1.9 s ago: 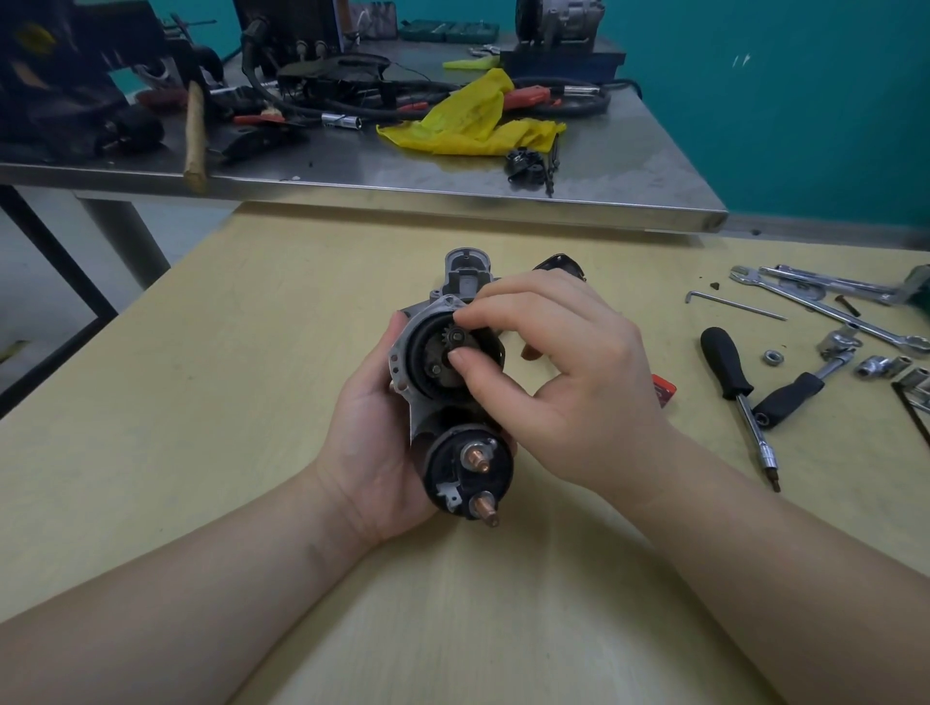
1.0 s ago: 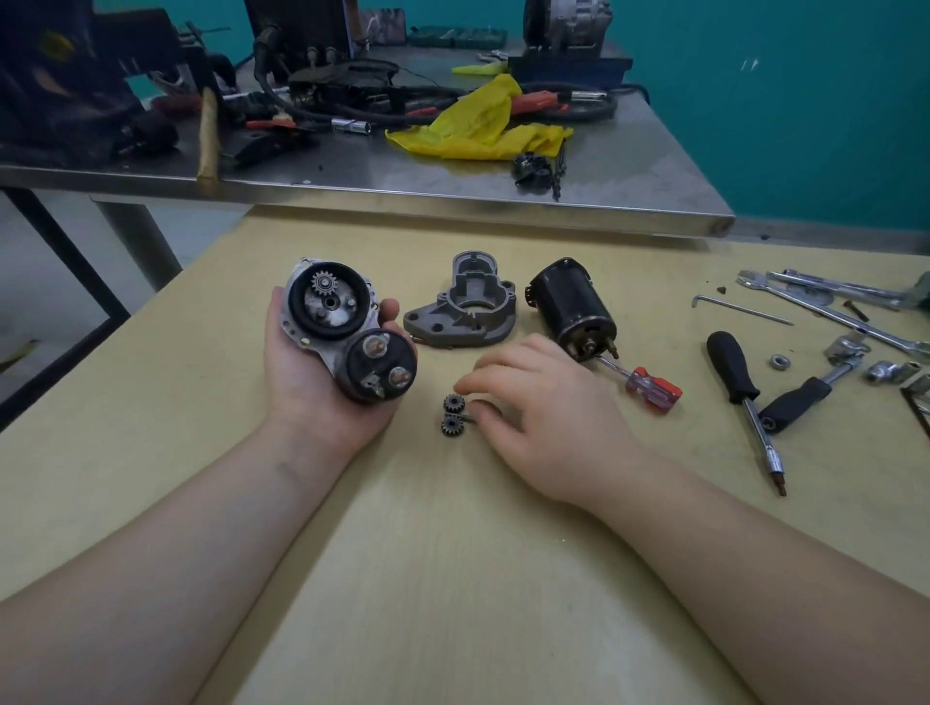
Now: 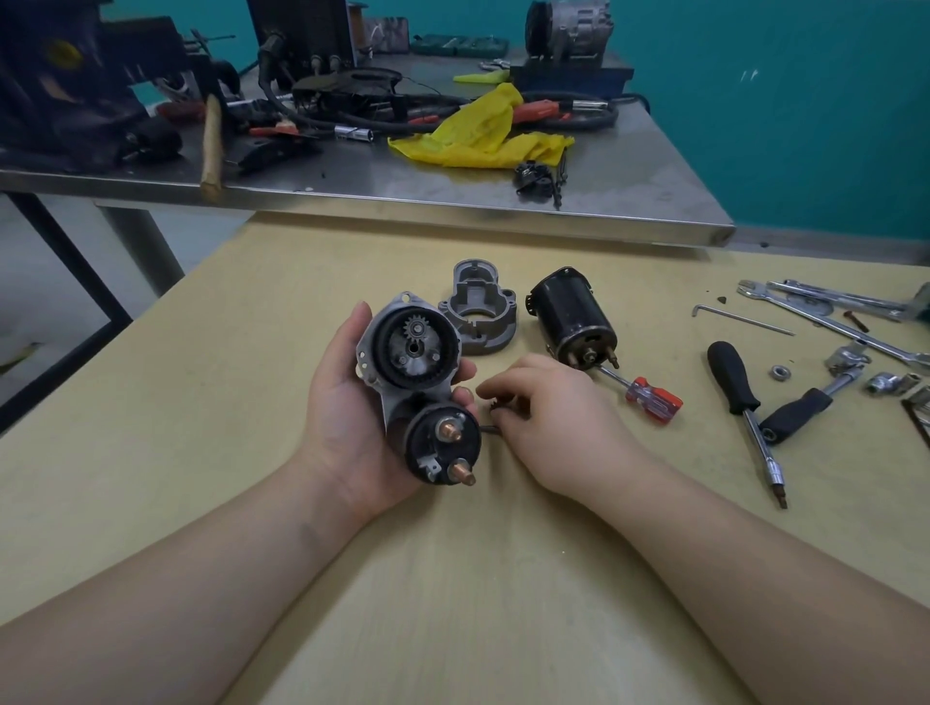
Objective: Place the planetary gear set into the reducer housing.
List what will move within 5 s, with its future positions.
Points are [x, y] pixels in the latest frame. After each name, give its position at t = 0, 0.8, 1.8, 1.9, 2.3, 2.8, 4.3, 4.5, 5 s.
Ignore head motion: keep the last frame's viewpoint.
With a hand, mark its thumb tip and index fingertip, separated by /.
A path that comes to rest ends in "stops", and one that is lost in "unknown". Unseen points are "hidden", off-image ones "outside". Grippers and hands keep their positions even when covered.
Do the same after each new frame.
reducer housing with solenoid: [421, 390] [454, 398] [467, 417] [464, 416] [454, 399] [459, 408] [361, 342] [383, 358] [432, 396]
small planetary gear: [416, 329] [463, 330] [491, 351] [488, 349] [472, 339] hidden [357, 290] [381, 300] [438, 333]
small planetary gear: [498, 404] [469, 366] [463, 376] [459, 374] [450, 358] [455, 366] [342, 318] [365, 327] [417, 359]
small planetary gear: [452, 436] [452, 436] [452, 436] [452, 436] [452, 436] [452, 436] [452, 436] [453, 434] [498, 338]
left hand: [376, 303]/[456, 342] [432, 315]/[501, 336] [450, 328]/[522, 360] [449, 327]/[517, 360] [417, 315]/[500, 347] [430, 319]/[506, 352] [311, 279]/[416, 319] [333, 283]/[432, 324] [388, 307]/[482, 342]
right hand: [500, 399]/[475, 386] [476, 373]/[465, 359] [466, 370]/[469, 299] [463, 367]/[465, 299] [471, 374]/[479, 333] [471, 376]/[473, 355] [449, 437]/[444, 411] [445, 436]/[446, 422] [512, 343]/[516, 322]

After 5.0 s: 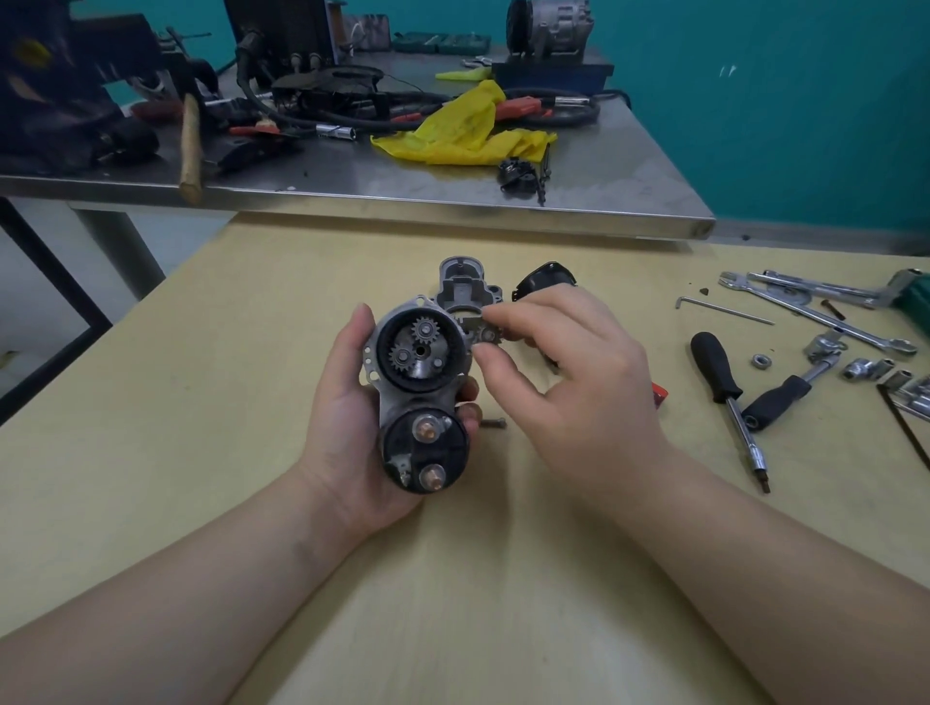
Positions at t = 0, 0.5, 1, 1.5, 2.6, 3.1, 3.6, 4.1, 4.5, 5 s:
reducer housing with solenoid: [420, 392] [434, 404] [435, 404] [435, 407] [438, 408] [438, 407] [432, 404] [395, 374] [400, 361] [396, 361]
small planetary gear: [424, 330] [440, 338] [442, 339] [445, 342] [446, 342] [448, 342] [440, 338] [397, 315] [398, 307] [404, 301]
small planetary gear: [404, 356] [419, 366] [420, 367] [422, 368] [423, 369] [425, 369] [417, 364] [378, 341] [383, 330] [384, 324]
small planetary gear: [484, 333] [456, 368] [455, 372] [453, 375] [455, 374] [457, 371] [449, 370] [413, 344] [412, 335] [413, 331]
black cylindrical motor body: [546, 283] [546, 283] [546, 283] [546, 283] [546, 283] [546, 283] [546, 283] [546, 283] [554, 306] [575, 276]
left hand: [373, 304]/[469, 338] [399, 317]/[485, 345] [397, 318]/[482, 346] [400, 318]/[481, 340] [404, 319]/[487, 356] [405, 318]/[482, 351] [397, 314]/[483, 339] [354, 301]/[441, 334] [377, 310]/[435, 326] [350, 286]/[427, 309]
right hand: [498, 338]/[502, 317] [462, 370]/[464, 340] [458, 377]/[468, 351] [479, 369]/[468, 343] [454, 376]/[491, 381] [455, 379]/[474, 367] [483, 359]/[486, 359] [547, 310]/[538, 305] [519, 348]/[557, 278] [562, 300]/[594, 247]

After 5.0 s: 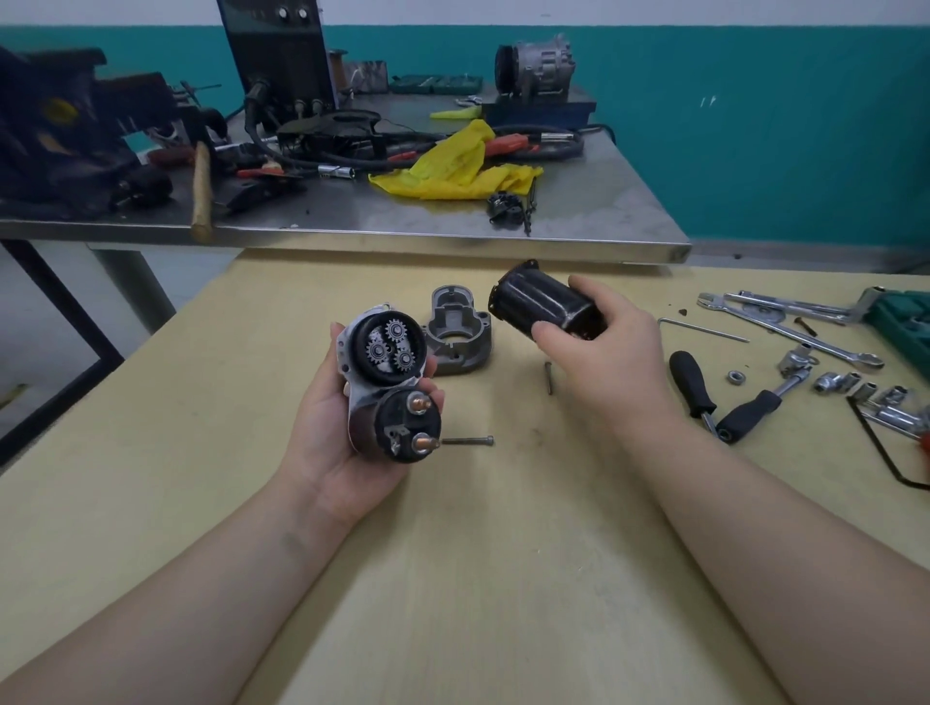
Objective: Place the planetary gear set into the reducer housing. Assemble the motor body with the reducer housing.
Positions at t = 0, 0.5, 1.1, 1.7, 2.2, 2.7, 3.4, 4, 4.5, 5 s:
reducer housing with solenoid: [389, 385] [403, 393] [411, 404] [411, 410] [423, 412] [423, 416] [428, 420] [420, 417] stops
small planetary gear: [395, 330] [414, 339] hidden hidden hidden hidden hidden hidden hidden hidden
small planetary gear: [378, 352] [401, 360] hidden hidden hidden hidden hidden hidden hidden hidden
small planetary gear: [404, 358] [421, 368] hidden hidden hidden hidden hidden hidden hidden hidden
black cylindrical motor body: [545, 305] [539, 314] [484, 369] [451, 363] [449, 363] [447, 367] [462, 373] [451, 368] stops
left hand: [346, 318]/[417, 337] [363, 330]/[439, 350] [407, 350]/[437, 350] [406, 346]/[455, 343] [418, 358]/[460, 347] [427, 364]/[462, 348] [435, 370]/[473, 360] [405, 349]/[464, 350] [416, 359]/[457, 348] [422, 360]/[470, 351]
right hand: [542, 326]/[571, 276] [576, 291]/[540, 307] [551, 319]/[512, 331] [527, 328]/[521, 308] [529, 318]/[522, 306] [532, 312]/[515, 316] [519, 323]/[510, 335] [478, 362]/[476, 331] [477, 368]/[480, 329] [477, 375]/[482, 327]

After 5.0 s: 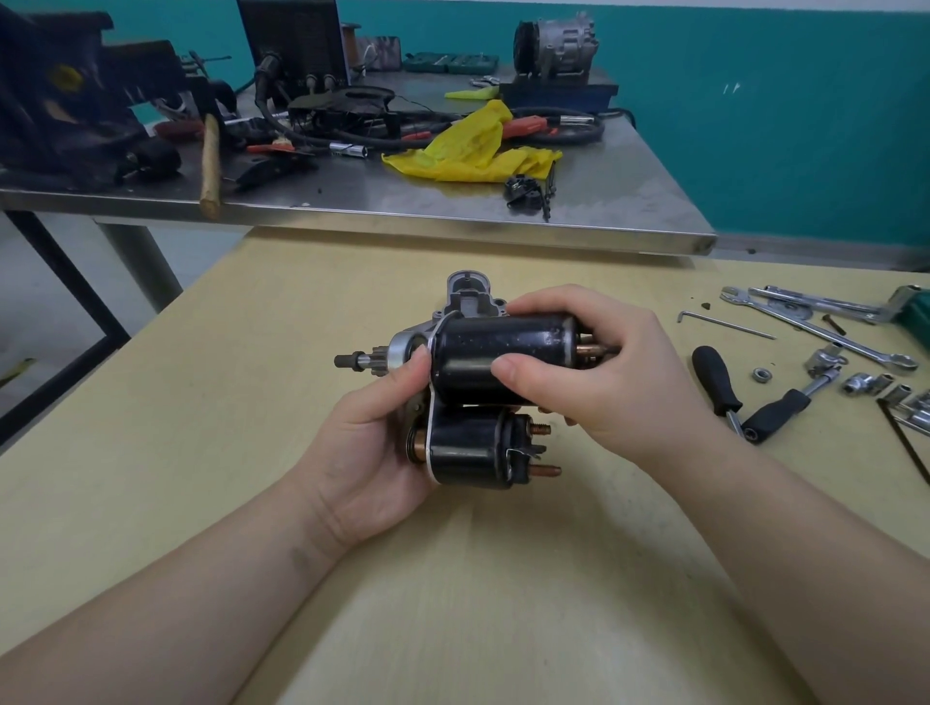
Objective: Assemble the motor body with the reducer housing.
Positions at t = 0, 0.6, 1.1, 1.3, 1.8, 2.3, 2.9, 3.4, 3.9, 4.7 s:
reducer housing with solenoid: [439, 403] [434, 402] [434, 402] [433, 402] [432, 402] [446, 397] [464, 412] [464, 411] [532, 424] [599, 404]
black cylindrical motor body: [506, 358] [503, 358] [504, 358] [504, 358] [502, 361] [529, 386] [541, 417] [538, 404] [589, 500] [607, 471]
left hand: [443, 347]/[492, 339] [454, 365]/[489, 342] [450, 362]/[487, 340] [451, 362]/[492, 342] [451, 365]/[494, 345] [480, 411]/[482, 342] [510, 440]/[500, 350] [523, 429]/[503, 345] [557, 493]/[589, 409] [552, 468]/[545, 343]
right hand: [503, 365]/[508, 314] [500, 378]/[506, 309] [501, 385]/[509, 305] [502, 385]/[507, 307] [502, 394]/[507, 309] [527, 346]/[496, 294] [502, 341]/[473, 353] [484, 442]/[462, 347] [549, 495]/[533, 358] [637, 447]/[620, 359]

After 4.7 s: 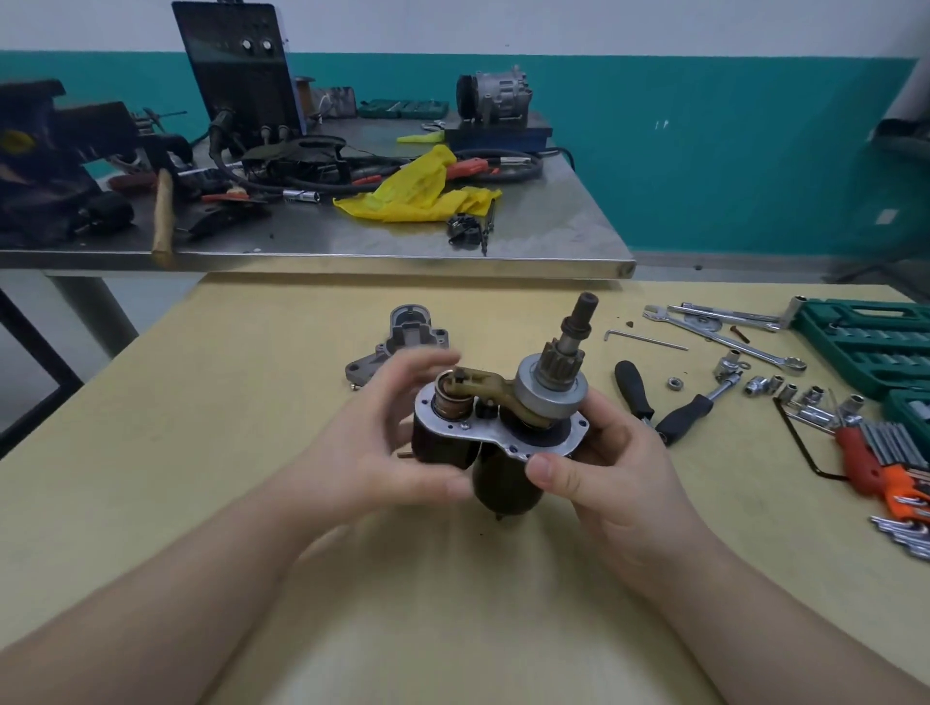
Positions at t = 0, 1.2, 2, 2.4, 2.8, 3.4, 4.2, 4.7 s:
reducer housing with solenoid: [501, 419] [569, 361] [522, 391] [521, 392] [518, 391] [522, 396] [519, 395] [515, 407]
black cylindrical motor body: [510, 477] [571, 419] [537, 453] stops
gray cast metal end cover: [403, 342] [417, 342] [371, 256] [390, 213] [500, 139] [583, 238] [551, 302] [550, 335]
left hand: [466, 479]/[461, 368] [464, 363]/[399, 320] [325, 215]/[399, 227] [334, 138]/[411, 151] [479, 46]/[510, 80] [668, 235]/[559, 129] [512, 315]/[534, 227] [528, 371]/[512, 268]
right hand: [527, 453]/[523, 378] [594, 385]/[607, 323] [541, 433]/[550, 354] [542, 428]/[548, 351] [535, 428]/[548, 349] [533, 434]/[542, 358] [542, 427]/[546, 363] [546, 431]/[546, 369]

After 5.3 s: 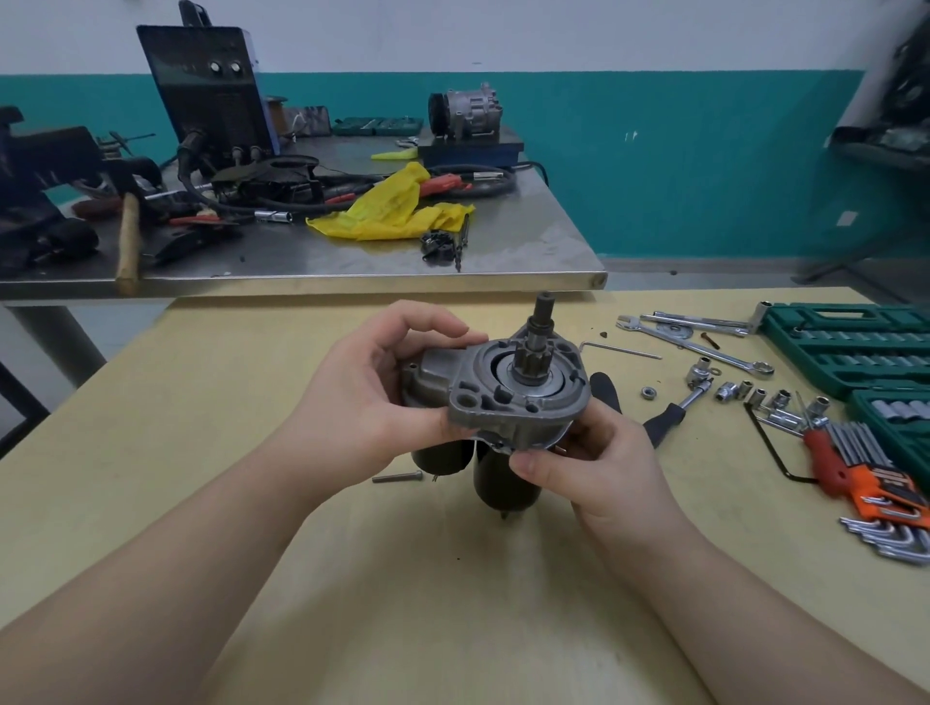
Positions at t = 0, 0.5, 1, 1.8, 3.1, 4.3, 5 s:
reducer housing with solenoid: [480, 436] [480, 437] [475, 440] [490, 444] [557, 402] [567, 410] [560, 410]
black cylindrical motor body: [507, 478] [506, 479] [504, 480] [512, 481] [573, 450] [585, 449] [584, 451]
gray cast metal end cover: [506, 387] [505, 388] [496, 390] [517, 397] [601, 369] [612, 367] [601, 366]
long steel bolt: [397, 478] [397, 478] [397, 478] hidden [415, 478] hidden [474, 450]
left hand: [477, 422]/[456, 338] [481, 425]/[464, 351] [471, 433]/[456, 369] [476, 448]/[468, 369] [395, 466]/[413, 476] [488, 390]/[466, 409] [462, 449]/[440, 444]
right hand: [512, 459]/[514, 388] [510, 473]/[577, 336] [506, 465]/[549, 348] [516, 462]/[565, 338] [560, 440]/[570, 410] [577, 442]/[574, 387] [570, 441]/[567, 385]

